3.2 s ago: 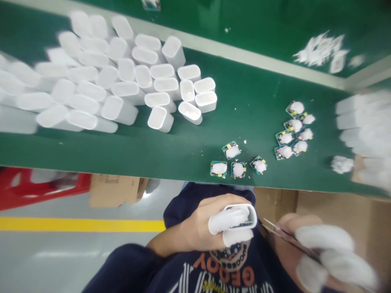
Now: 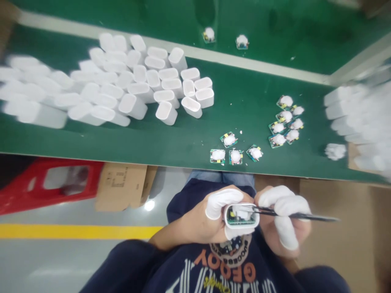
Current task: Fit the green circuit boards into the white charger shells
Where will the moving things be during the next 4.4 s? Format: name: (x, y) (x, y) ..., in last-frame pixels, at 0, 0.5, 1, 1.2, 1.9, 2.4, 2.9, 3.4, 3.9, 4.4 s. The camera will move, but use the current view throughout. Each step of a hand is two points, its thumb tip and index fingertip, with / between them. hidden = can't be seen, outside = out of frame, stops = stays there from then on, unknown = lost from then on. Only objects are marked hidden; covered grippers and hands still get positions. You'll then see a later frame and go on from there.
white charger shell with circuit board: hidden hidden hidden (238, 226) (223, 110) (217, 0) (239, 19) outside stops
black metal tweezers: (287, 214) (299, 226) (305, 234) (308, 231) (238, 117) (240, 118) stops
white charger shell: (192, 107) (192, 107) (192, 107) (192, 107) (192, 107) (192, 107) (192, 107) (204, 128) (210, 139) (241, 162)
green circuit board: (229, 140) (229, 140) (229, 140) (229, 140) (229, 140) (229, 140) (229, 140) (233, 143) (239, 138) (270, 147)
right hand: (279, 217)/(276, 216) (289, 225)/(287, 231) (290, 231)/(290, 236) (300, 233)/(298, 238) (243, 124)/(240, 118) (227, 103)/(224, 100) (239, 44)/(241, 40) (234, 148)/(226, 143) (242, 138)/(233, 134) (281, 156)/(280, 138)

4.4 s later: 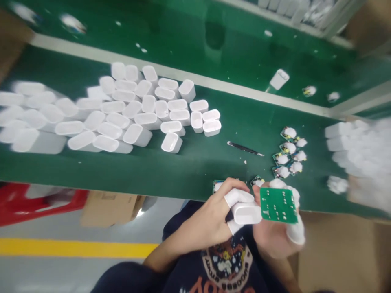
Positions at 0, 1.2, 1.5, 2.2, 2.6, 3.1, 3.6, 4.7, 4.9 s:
white charger shell: (247, 214) (250, 258) (248, 258) (249, 260) (250, 260) (249, 262) (250, 248) (253, 255) (248, 249)
green circuit board: (279, 205) (254, 279) (253, 278) (252, 279) (251, 271) (251, 281) (252, 261) (250, 248) (244, 244)
left hand: (248, 216)/(253, 205) (253, 244)/(268, 229) (250, 252)/(265, 235) (250, 256)/(262, 242) (255, 258)/(262, 237) (252, 257)/(260, 239) (253, 249)/(260, 225) (248, 235)/(259, 229) (251, 239)/(257, 226)
right hand: (290, 216)/(289, 199) (254, 284)/(263, 290) (251, 287)/(264, 288) (249, 287)/(263, 282) (248, 274)/(263, 279) (246, 289)/outside (248, 260)/(265, 271) (240, 266)/(253, 223) (268, 267)/(255, 219)

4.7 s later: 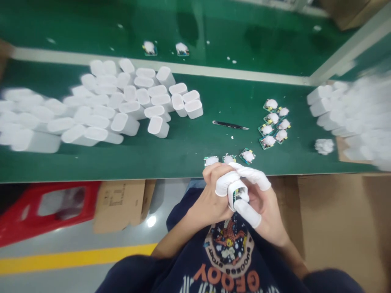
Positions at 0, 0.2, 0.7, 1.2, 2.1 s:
right hand: (227, 207)/(236, 174) (249, 199)/(239, 171) (241, 202)/(241, 175) (237, 198)/(232, 178) (231, 213)/(232, 176)

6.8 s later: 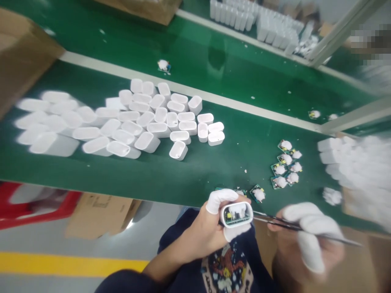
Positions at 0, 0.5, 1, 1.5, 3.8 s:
black metal tweezers: hidden (295, 230) (289, 232) hidden (244, 169)
white charger shell: (236, 215) (237, 219) (240, 230) (236, 216) (312, 111)
green circuit board: (236, 216) (239, 222) (244, 238) (240, 228) hidden
white charger shell: (178, 151) (178, 151) (178, 151) (178, 151) (204, 171)
left hand: (249, 227)/(238, 201) (249, 231)/(242, 208) (257, 252)/(255, 231) (253, 236)/(254, 228) (204, 174)/(202, 162)

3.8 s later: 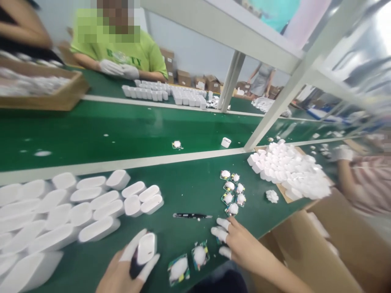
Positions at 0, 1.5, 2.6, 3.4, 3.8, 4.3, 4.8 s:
white charger shell: (146, 248) (190, 285) outside outside outside outside outside
green circuit board: hidden (223, 228) outside outside outside outside outside
left hand: (149, 250)/(145, 235) (196, 277)/(193, 247) outside/(208, 262) outside/(211, 268) outside/(216, 272) outside/(215, 279) outside/(218, 268)
right hand: (217, 249)/(210, 228) (221, 231)/(215, 225) outside outside outside/(211, 275) outside/(213, 276) outside/(210, 276)

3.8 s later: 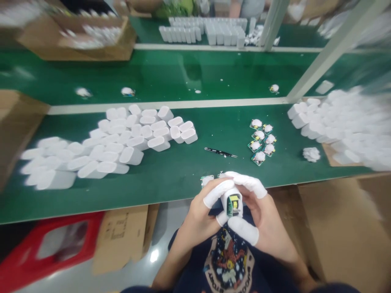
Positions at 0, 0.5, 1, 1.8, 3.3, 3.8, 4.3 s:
white charger shell: (233, 203) (230, 205) (232, 200) (235, 203) hidden hidden (172, 17)
left hand: (228, 203)/(235, 183) (234, 211)/(233, 186) (230, 199)/(237, 181) (229, 200)/(236, 183) unknown
right hand: (222, 219)/(230, 180) (238, 211)/(233, 184) (231, 206)/(230, 185) (230, 207)/(230, 185) unknown

